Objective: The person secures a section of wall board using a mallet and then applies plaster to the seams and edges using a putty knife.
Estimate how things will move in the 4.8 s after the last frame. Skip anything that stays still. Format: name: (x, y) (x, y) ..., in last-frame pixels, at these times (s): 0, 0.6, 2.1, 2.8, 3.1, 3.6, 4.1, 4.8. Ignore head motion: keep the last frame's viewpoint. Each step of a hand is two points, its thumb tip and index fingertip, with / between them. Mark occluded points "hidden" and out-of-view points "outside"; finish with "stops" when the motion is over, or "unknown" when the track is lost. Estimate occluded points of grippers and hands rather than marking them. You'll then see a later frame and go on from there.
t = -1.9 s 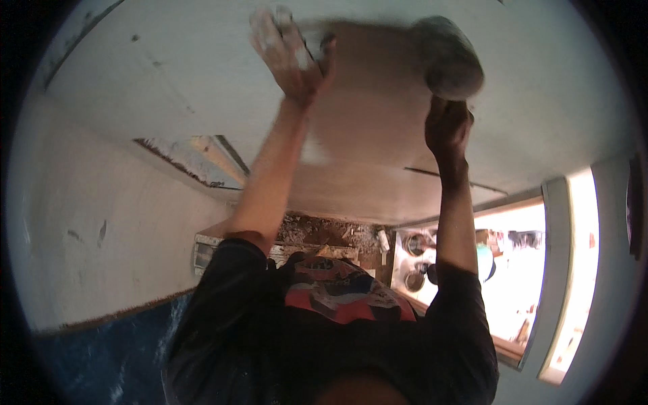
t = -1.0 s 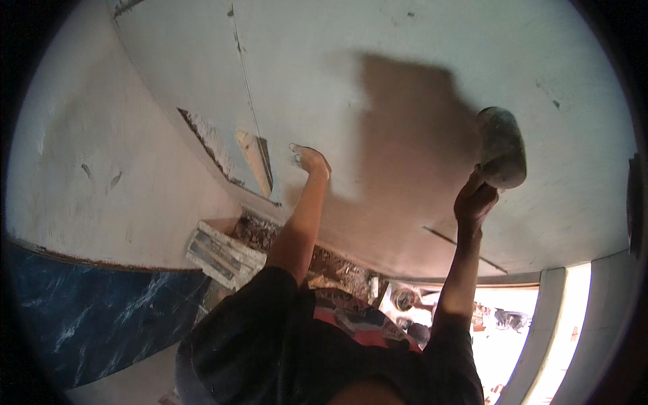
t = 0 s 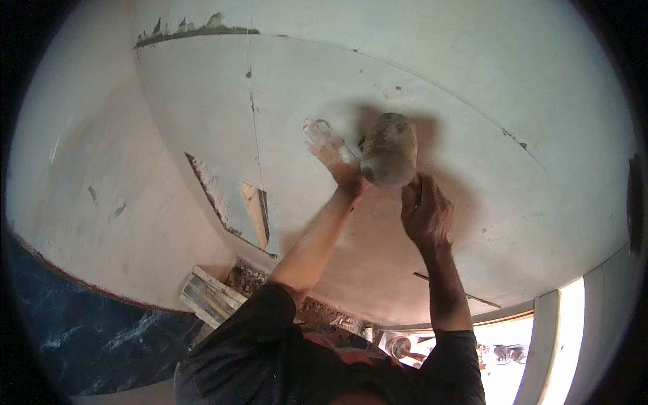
rubber mallet with wooden handle: (390, 153) (372, 146) (451, 178) (443, 215) (446, 216) (450, 201) (473, 215) (479, 204)
left hand: (366, 137)/(323, 122) (374, 145)/(325, 122) (376, 145)/(332, 124) (388, 166)/(351, 138) (386, 167)/(349, 139) (384, 164)/(351, 139) (421, 180)/(396, 146) (428, 181)/(403, 145)
right hand: (406, 189)/(416, 181) (397, 179)/(406, 171) (450, 204)/(456, 202) (442, 232)/(450, 230) (442, 237)/(455, 224) (451, 232)/(460, 229) (460, 234)/(467, 228) (467, 229)/(467, 234)

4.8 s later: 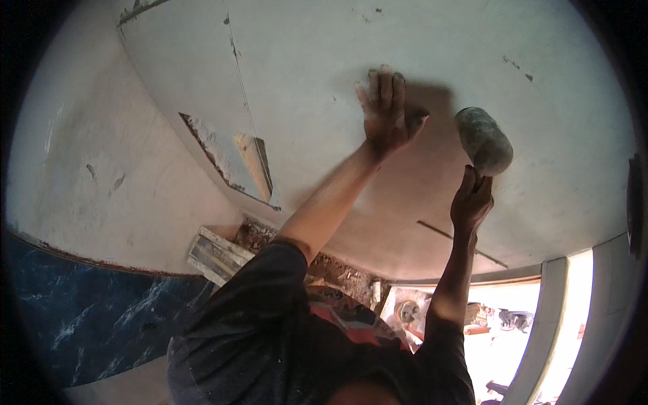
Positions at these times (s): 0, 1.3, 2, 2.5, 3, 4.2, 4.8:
rubber mallet with wooden handle: (484, 144) (442, 219) (436, 261) (437, 223) (460, 244) (459, 209) (450, 228)
left hand: (426, 117)/(396, 77) (403, 152)/(396, 125) (385, 167)/(381, 153) (384, 168)/(381, 152) (385, 170)/(381, 155) (386, 170)/(382, 150) (369, 146)/(355, 121)
right hand: (471, 170)/(471, 176) (424, 227)/(427, 223) (418, 246)/(421, 240) (424, 229)/(432, 223) (450, 231)/(462, 226) (442, 216)/(454, 203) (434, 230)/(444, 213)

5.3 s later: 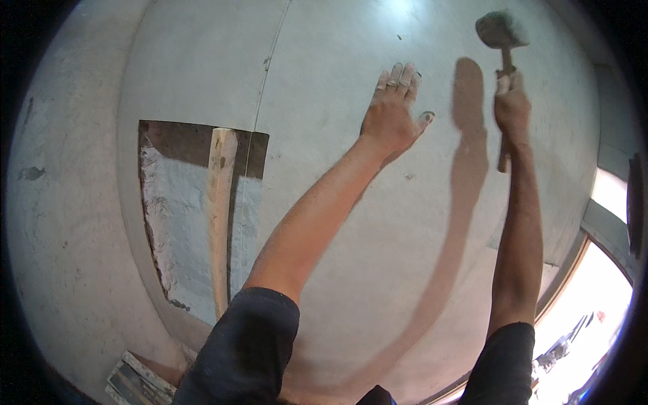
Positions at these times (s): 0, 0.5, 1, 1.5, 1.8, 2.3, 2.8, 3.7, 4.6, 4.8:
rubber mallet with wooden handle: (503, 38) (510, 22) (485, 63) (476, 101) (479, 127) (469, 153) (285, 164) (222, 150) (273, 164) (298, 185)
left hand: (431, 116)/(417, 75) (427, 118)/(411, 76) (427, 117)/(410, 76) (394, 114)/(384, 86) (265, 78)/(256, 65) (235, 118)/(219, 106) (230, 118)/(218, 111) (230, 108)/(221, 108) (248, 136)/(228, 112) (246, 140)/(226, 116)
right hand: (501, 78)/(506, 70) (502, 60)/(504, 60) (482, 98)/(488, 100) (471, 141)/(472, 139) (467, 157)/(466, 158) (473, 171)/(475, 179) (321, 180)/(328, 179) (249, 158)/(273, 159) (290, 169)/(302, 174) (306, 191)/(316, 204)

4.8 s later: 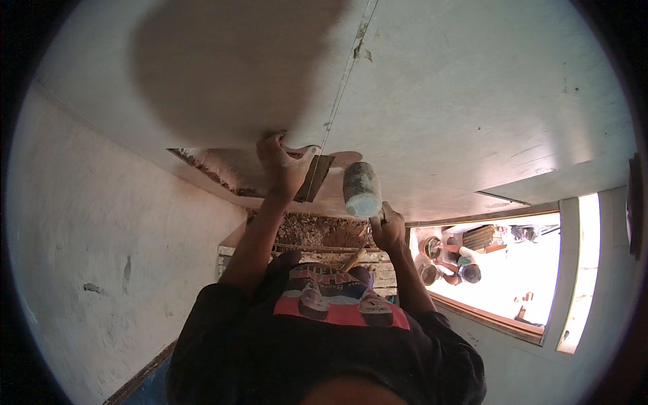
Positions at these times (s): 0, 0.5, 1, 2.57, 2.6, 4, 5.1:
rubber mallet with wooden handle: (362, 191) (365, 189) (367, 204) (447, 148) (459, 145) (443, 209) (448, 203)
left hand: (311, 149)/(283, 134) (316, 148)/(286, 134) (315, 147)/(285, 135) (420, 52)/outside (421, 52)/outside (417, 181)/(446, 171) (417, 177)/(440, 169)
right hand: (371, 211)/(374, 207) (366, 213)/(370, 210) (367, 227)/(370, 222) (440, 182)/(435, 178) (447, 177)/(442, 173) (430, 221)/(424, 219) (437, 197)/(432, 191)

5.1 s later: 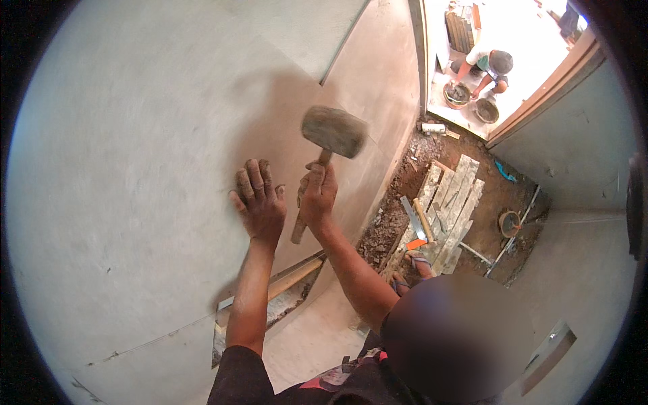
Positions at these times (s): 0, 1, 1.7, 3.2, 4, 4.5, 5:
rubber mallet with wooden handle: (332, 138) (321, 233) (236, 323) (224, 324) (244, 322) (307, 300) (332, 289)
left hand: (280, 186)/(262, 162) (235, 309)/(214, 305) (173, 344)/(159, 352) (221, 321)/(219, 307) (221, 314)/(228, 310) (238, 295)/(246, 293) (228, 287)/(235, 291)
right hand: (310, 165)/(304, 167) (328, 260)/(329, 255) (256, 325)/(245, 317) (240, 324)/(231, 311) (262, 334)/(254, 319) (321, 324)/(324, 312) (346, 311)/(354, 307)

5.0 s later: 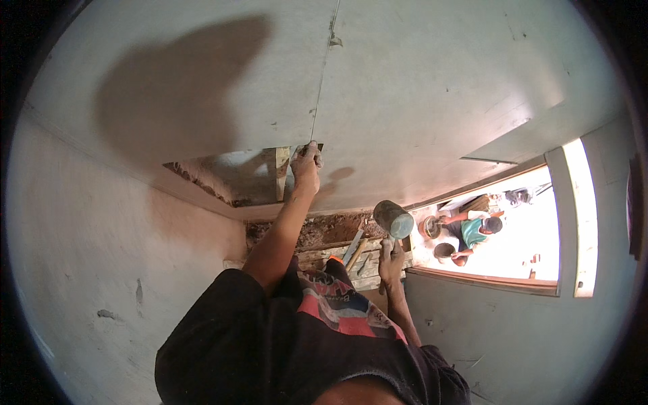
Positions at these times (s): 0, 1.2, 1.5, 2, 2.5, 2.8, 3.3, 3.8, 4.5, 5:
rubber mallet with wooden handle: (393, 222) (399, 210) (399, 206) (396, 205) (397, 205) (397, 199) (391, 206) (393, 210) (384, 192) (315, 150)
left hand: (313, 143)/(312, 150) (300, 143)/(304, 145) (298, 141)/(305, 145) (306, 141)/(311, 144) (311, 142)/(310, 144) (309, 141)/(308, 144) (304, 149)/(305, 149) (302, 144)/(297, 143) (306, 115)/(297, 124) (308, 109)/(302, 109)
right hand: (387, 239)/(384, 243) (393, 230)/(395, 228) (394, 227)/(396, 231) (392, 227)/(393, 225) (392, 227)/(392, 223) (393, 220)/(394, 224) (387, 228)/(389, 227) (389, 231)/(390, 231) (386, 216)/(385, 207) (349, 161)/(353, 139)

